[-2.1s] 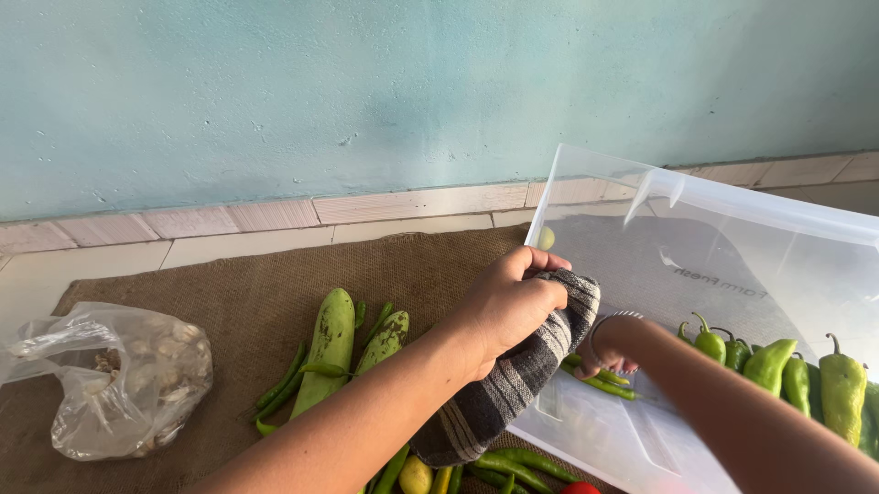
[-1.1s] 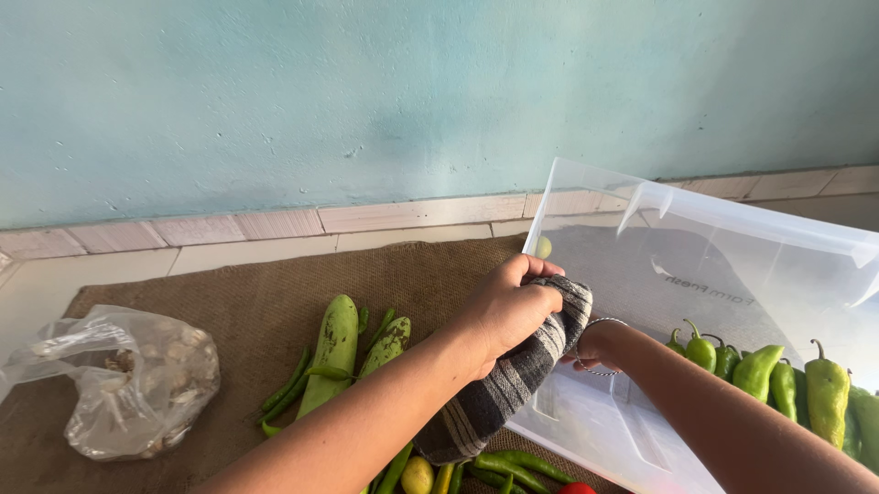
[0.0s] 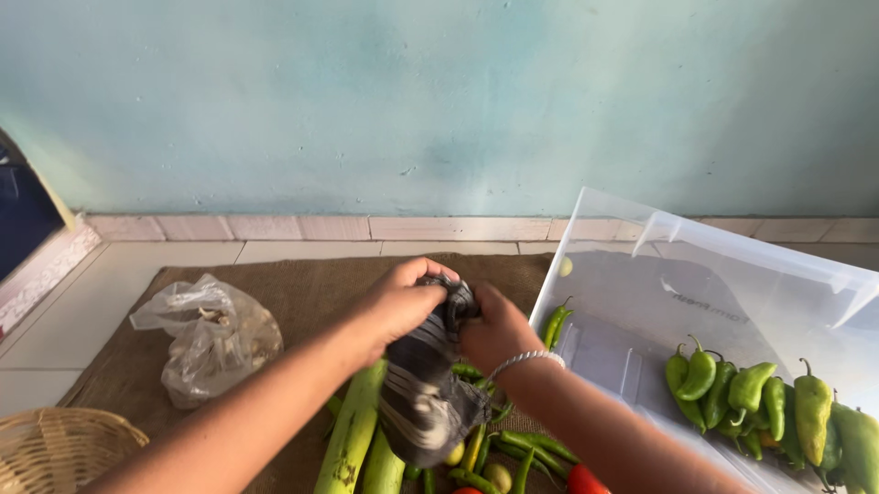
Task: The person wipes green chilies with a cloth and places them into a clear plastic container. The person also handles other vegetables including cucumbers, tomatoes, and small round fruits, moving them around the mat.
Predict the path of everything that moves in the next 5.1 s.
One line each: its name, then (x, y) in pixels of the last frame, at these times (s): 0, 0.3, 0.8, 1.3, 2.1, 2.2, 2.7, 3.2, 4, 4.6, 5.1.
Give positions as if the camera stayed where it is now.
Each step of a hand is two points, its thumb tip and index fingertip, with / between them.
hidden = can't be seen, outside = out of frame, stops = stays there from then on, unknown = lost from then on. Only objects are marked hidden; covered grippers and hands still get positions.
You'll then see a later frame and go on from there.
dark checked cloth: (426, 377) (387, 400) (375, 430) (340, 393) (360, 428) (359, 427) (369, 430) (369, 399) (373, 386) (389, 382) (462, 382)
few short green chilies: hidden hidden (452, 381) (439, 379) (433, 382) (436, 377) (445, 363) (447, 357) (463, 317) (463, 321) (571, 338)
left hand: (443, 296)/(456, 286) (440, 319)/(448, 316) (399, 372)/(433, 377) (402, 440)/(408, 384) (402, 349)/(404, 326) (394, 342)/(403, 316) (394, 379)/(412, 354) (411, 336)/(419, 315) (406, 305)/(417, 285) (414, 298)/(424, 285) (506, 302)/(512, 277)
right hand: (461, 326)/(455, 301) (445, 371)/(441, 354) (452, 421)/(430, 384) (446, 426)/(433, 395) (449, 391)/(434, 354) (436, 373)/(439, 350) (450, 347)/(450, 338) (438, 363)/(445, 334) (463, 306)/(460, 308) (464, 313)/(464, 302) (579, 309)/(573, 303)

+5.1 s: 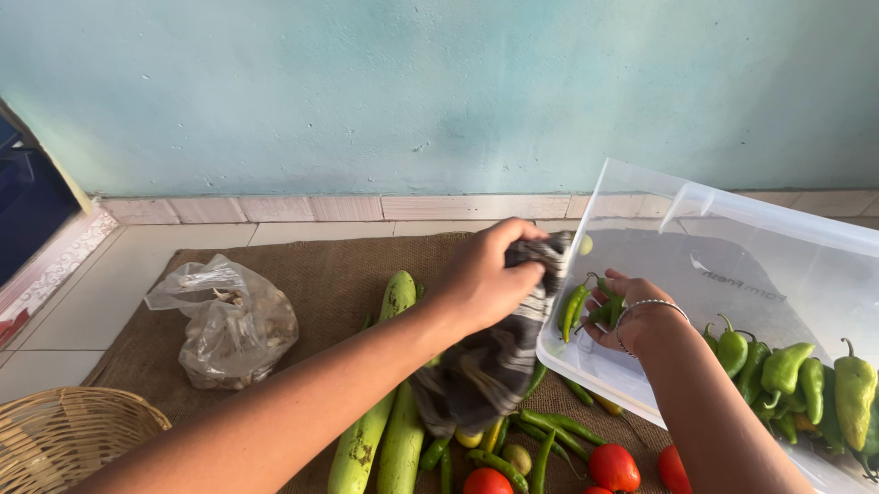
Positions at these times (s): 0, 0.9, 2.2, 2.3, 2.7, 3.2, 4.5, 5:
dark checked cloth: (492, 354) (433, 331) (416, 387) (413, 387) (405, 385) (433, 373) (419, 401) (427, 367)
few short green chilies: (607, 307) (590, 325) stops
pair of long green chilies: hidden (471, 325) (472, 301) (471, 322) (446, 343) (462, 331) (505, 260) (453, 278)
left hand: (537, 270)/(543, 244) (473, 225)/(477, 227) (461, 316)/(477, 295) (454, 316)/(470, 294) (423, 326)/(442, 309) (468, 315)/(490, 277) (461, 353)/(445, 360) (445, 266)/(445, 288)
right hand: (610, 279)/(603, 273) (530, 204)/(532, 179) (466, 339)/(471, 320) (462, 333)/(478, 309) (466, 300)/(468, 292) (487, 287)/(487, 285) (541, 244)/(550, 231) (483, 282)/(488, 261)

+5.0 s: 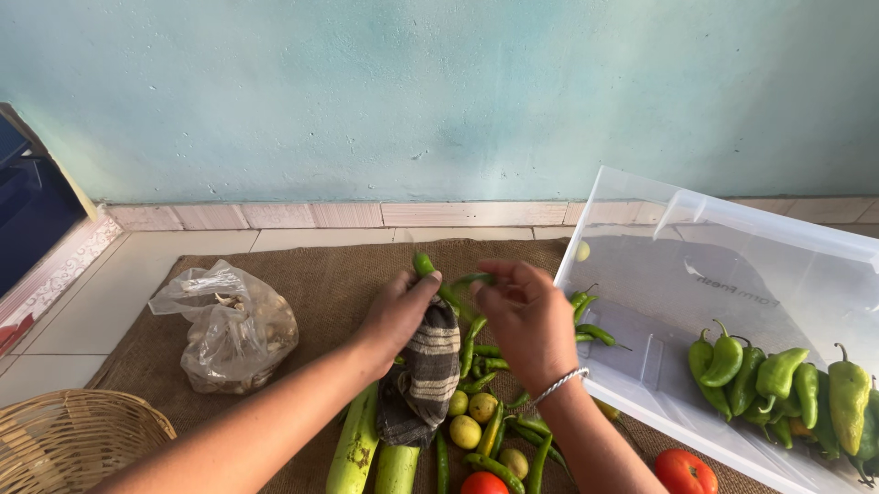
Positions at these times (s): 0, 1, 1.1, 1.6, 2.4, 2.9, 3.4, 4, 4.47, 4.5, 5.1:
dark checked cloth: (423, 373) (446, 365) (451, 366) (452, 362) (512, 381) (517, 385) (516, 372) (403, 357) (404, 424) (404, 425) (416, 435)
pair of long green chilies: (446, 285) (481, 287) (489, 278) (551, 233) (640, 303) (631, 309) (620, 316) stops
handful of green chilies: hidden hidden hidden (568, 426) (568, 426) (568, 426) (568, 426) (568, 426) (530, 398) (527, 396) (471, 355)
left hand: (441, 273)/(441, 295) (481, 299)/(481, 248) (480, 304)/(478, 270) (513, 281)/(501, 273) (586, 314)/(588, 275) (581, 317)/(586, 275) (571, 282)/(576, 259) (441, 264)/(447, 278) (458, 373)/(461, 350) (460, 377)/(460, 353) (445, 386)/(437, 382)
right hand: (478, 289)/(483, 268) (494, 269)/(493, 266) (511, 258)/(507, 254) (590, 211)/(574, 213) (644, 301)/(634, 298) (635, 291)/(630, 296) (635, 258)/(625, 259) (476, 282)/(457, 268) (514, 420)/(511, 406) (521, 427)/(518, 413) (469, 362)/(475, 343)

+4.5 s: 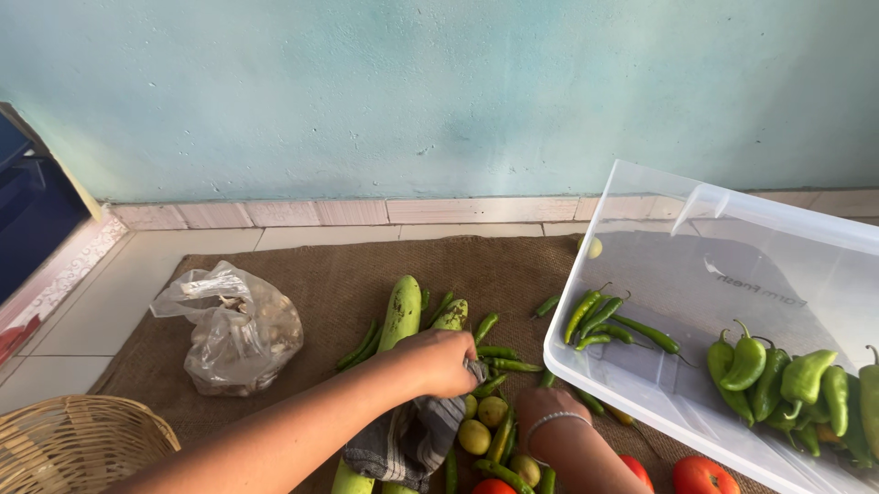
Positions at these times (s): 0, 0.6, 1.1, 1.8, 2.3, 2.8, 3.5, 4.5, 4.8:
dark checked cloth: (409, 432) (422, 442) (437, 446) (466, 356) (463, 379) (470, 389) (503, 339) (577, 354) (571, 328)
handful of green chilies: (538, 405) (479, 364) (494, 398) (522, 274) (506, 300) (539, 289) (580, 248) (670, 278) (646, 331)
left hand: (467, 383)/(468, 357) (452, 391)/(444, 386) (451, 437)/(462, 383) (492, 304)/(500, 308) (488, 293)/(498, 295) (462, 290)/(468, 296) (500, 315)/(517, 287) (650, 292)/(630, 258) (637, 318)/(622, 284)
right hand: (531, 433)/(528, 418) (476, 369)/(483, 348) (511, 389)/(504, 380) (502, 340)/(501, 321) (505, 300)/(499, 281) (553, 263)/(554, 270) (571, 244)/(580, 241) (670, 263)/(665, 279) (644, 306)/(650, 318)

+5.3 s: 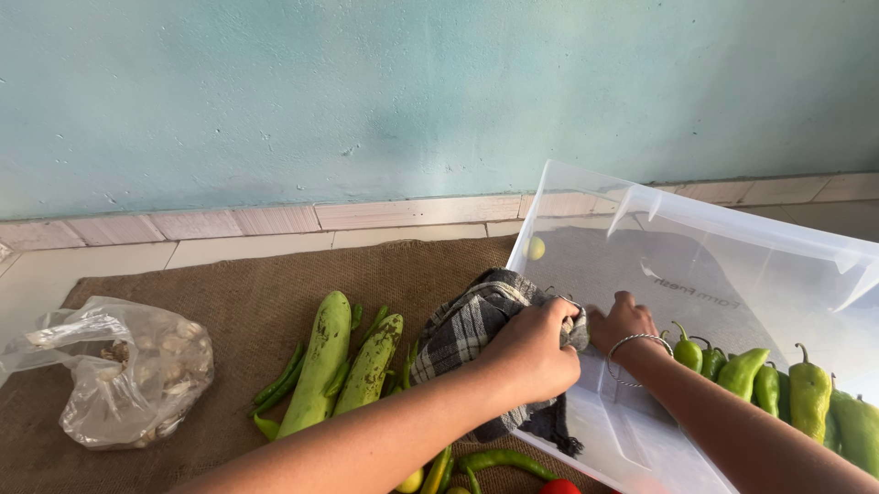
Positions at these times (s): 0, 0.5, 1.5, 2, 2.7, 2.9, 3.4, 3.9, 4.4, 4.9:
dark checked cloth: (481, 343) (488, 343) (508, 380) (368, 421) (366, 482) outside outside outside outside (357, 485)
handful of green chilies: (587, 348) (589, 352) (560, 349) stops
long-stemmed green chili: hidden hidden hidden hidden hidden (456, 407) (456, 407) (456, 407) (447, 414) (383, 452)
left hand: (569, 352)/(570, 311) (569, 354)/(569, 314) (567, 294)/(548, 269) (397, 281)/(388, 289) (430, 390)/(414, 371) (445, 407)/(428, 383) (439, 424)/(422, 387) (435, 431)/(418, 392) (426, 397)/(409, 378) (376, 366)/(384, 346)
right hand: (595, 321)/(618, 305) (623, 373)/(602, 355) (578, 305)/(573, 299) (414, 358)/(399, 313) (480, 486)/(482, 442) outside/(487, 450) outside/(465, 462) outside/(490, 481) (445, 427)/(454, 434) (392, 382)/(381, 368)

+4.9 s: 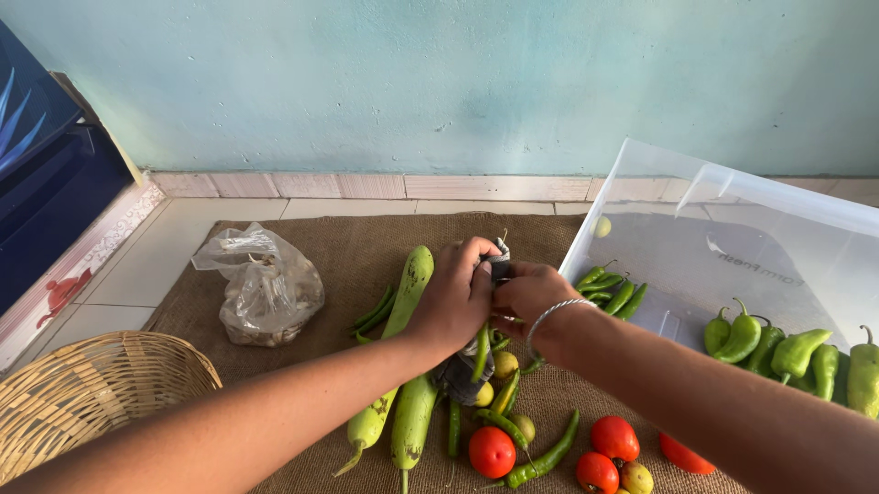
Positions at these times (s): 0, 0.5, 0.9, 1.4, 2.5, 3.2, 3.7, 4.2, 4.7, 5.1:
dark checked cloth: (467, 350) (511, 270) (512, 337) (486, 299) (550, 332) (561, 319) (501, 309) (424, 366) (441, 382) (447, 363)
long-stemmed green chili: (483, 336) (541, 221) (559, 243) (588, 269) (628, 243) (634, 268) (641, 299) stops
curved green chili: (503, 425) (503, 425) (503, 425) (503, 425) (503, 425) (503, 425) (503, 425) (503, 425) (496, 404) (500, 312)
left hand: (486, 267)/(492, 255) (522, 262)/(521, 234) (520, 303)/(512, 279) (489, 217)/(477, 208) (587, 256)/(579, 242) (602, 270)/(594, 254) (526, 202)/(523, 214) (466, 321)/(462, 314) (503, 331)/(493, 320) (486, 292)/(483, 272)
right hand: (491, 290)/(482, 280) (534, 206)/(527, 227) (573, 192)/(567, 212) (586, 209)/(562, 210) (667, 215)/(669, 211) (640, 266)/(650, 244) (554, 221)/(534, 206) (496, 347)/(484, 320) (503, 417)/(503, 390) (497, 324)/(494, 303)

